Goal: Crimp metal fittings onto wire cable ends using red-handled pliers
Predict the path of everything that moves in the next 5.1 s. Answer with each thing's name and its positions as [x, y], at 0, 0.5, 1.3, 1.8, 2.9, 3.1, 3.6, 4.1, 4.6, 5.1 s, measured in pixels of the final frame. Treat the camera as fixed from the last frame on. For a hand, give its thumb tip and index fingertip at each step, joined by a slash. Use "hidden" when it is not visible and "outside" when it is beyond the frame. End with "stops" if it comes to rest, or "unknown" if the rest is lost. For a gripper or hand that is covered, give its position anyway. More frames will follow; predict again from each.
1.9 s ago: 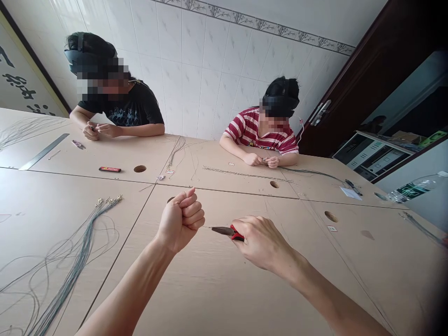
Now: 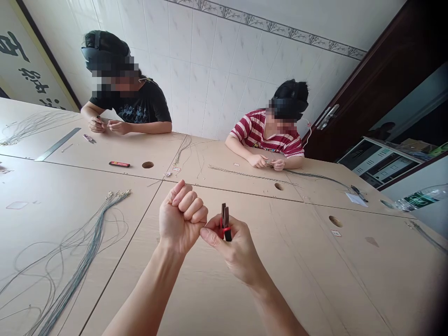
red-handled pliers: [226, 229] [235, 221] [235, 222] [234, 223] [236, 224] [236, 224] [241, 223] [240, 224] [237, 228] [234, 231]
thin wire cable with metal fitting: [204, 225] [209, 213] [217, 218] [217, 220] [215, 217] [215, 217] [215, 218] [215, 210] [211, 219] [208, 222]
left hand: [184, 185]/[174, 207] [186, 195]/[191, 181] [215, 218]/[214, 226] [212, 220]/[209, 231] [211, 216]/[207, 228] [213, 217]/[208, 228] [211, 225]/[206, 234] [192, 177]/[194, 191] [199, 183]/[179, 201] [202, 188]/[182, 202]
right hand: [201, 230]/[210, 237] [221, 218]/[227, 226] [220, 220]/[230, 234] [225, 221]/[232, 233] [241, 225]/[241, 234] [241, 225]/[242, 235] [247, 226]/[248, 234] [244, 227]/[248, 236] [240, 230]/[245, 239] [240, 233]/[244, 241]

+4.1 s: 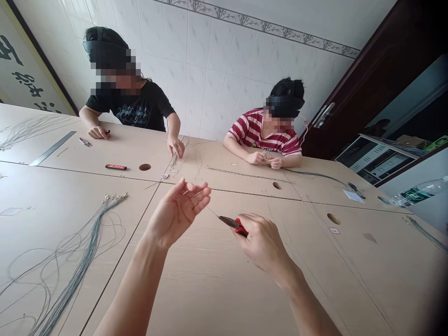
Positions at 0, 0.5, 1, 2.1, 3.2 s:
red-handled pliers: [237, 225] [234, 229] [232, 232] [233, 233] [246, 228]
thin wire cable with metal fitting: [212, 211] [208, 221] [205, 224] [211, 230] [219, 228]
left hand: [188, 179]/[190, 193] [195, 184]/[175, 203] [199, 189]/[178, 204] [208, 223]/[194, 232] [216, 224]/[215, 233]
right hand: [242, 228]/[246, 237] [238, 230]/[243, 240] [238, 234]/[242, 242] [240, 234]/[245, 238] [226, 226]/[230, 237]

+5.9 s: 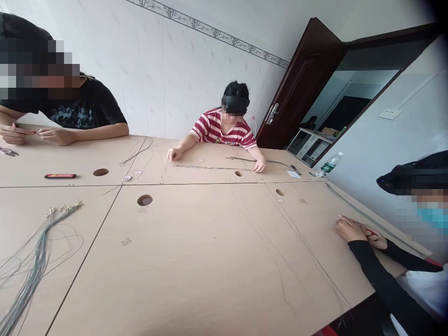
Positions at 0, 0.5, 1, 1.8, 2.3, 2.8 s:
red-handled pliers: hidden hidden [310, 299] [230, 179] [225, 176] hidden
thin wire cable with metal fitting: hidden hidden [281, 278] [248, 226] [244, 221] hidden

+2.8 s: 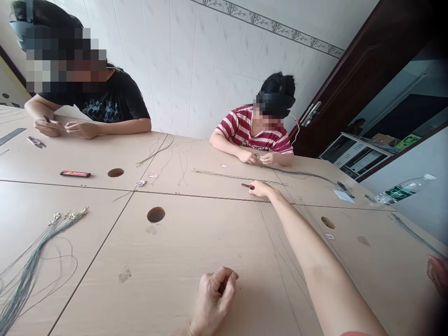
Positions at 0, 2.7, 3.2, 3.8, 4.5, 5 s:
thin wire cable with metal fitting: hidden hidden hidden hidden [6, 326] outside

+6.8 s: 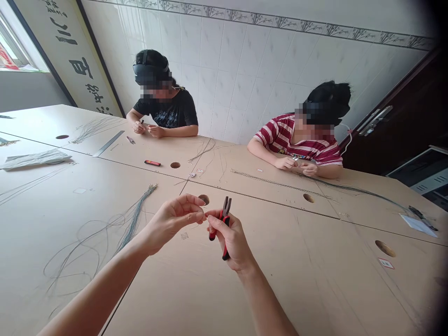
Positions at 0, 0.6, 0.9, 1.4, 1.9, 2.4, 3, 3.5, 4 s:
red-handled pliers: [224, 219] [238, 217] [247, 213] [292, 210] [337, 211] [294, 211] [283, 202] [284, 206] [288, 208]
thin wire cable with metal fitting: [203, 217] [213, 218] [208, 231] [189, 243] [192, 244] [226, 257] [256, 219] [264, 222] [265, 224]
left hand: [203, 213]/[205, 207] [204, 221]/[205, 227] [199, 233]/[196, 242] [170, 247]/[165, 257] [106, 285]/[95, 297] [174, 231]/[174, 233] [260, 192]/[256, 203] [262, 191]/[259, 204] [268, 197]/[265, 209]
right hand: [209, 216]/[207, 219] [224, 210]/[224, 217] [235, 205]/[235, 211] [279, 199]/[284, 208] [321, 200]/[328, 211] [272, 205]/[273, 213] [266, 191]/[259, 196] [265, 194]/[258, 201] [268, 196]/[261, 203]

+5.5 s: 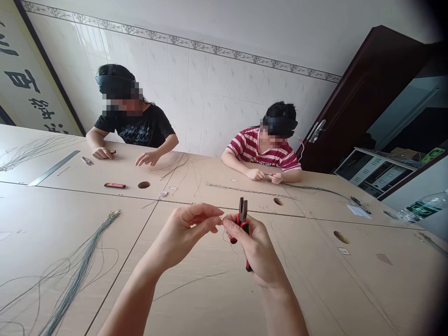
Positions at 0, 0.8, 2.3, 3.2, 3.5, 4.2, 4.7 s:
thin wire cable with metal fitting: [225, 238] [228, 240] [229, 244] [230, 246] stops
left hand: [221, 220]/[225, 220] [223, 212]/[222, 227] [223, 213]/[221, 225] [224, 216]/[224, 226] [223, 217]/[224, 227] [224, 218]/[225, 230] [225, 217]/[221, 230]

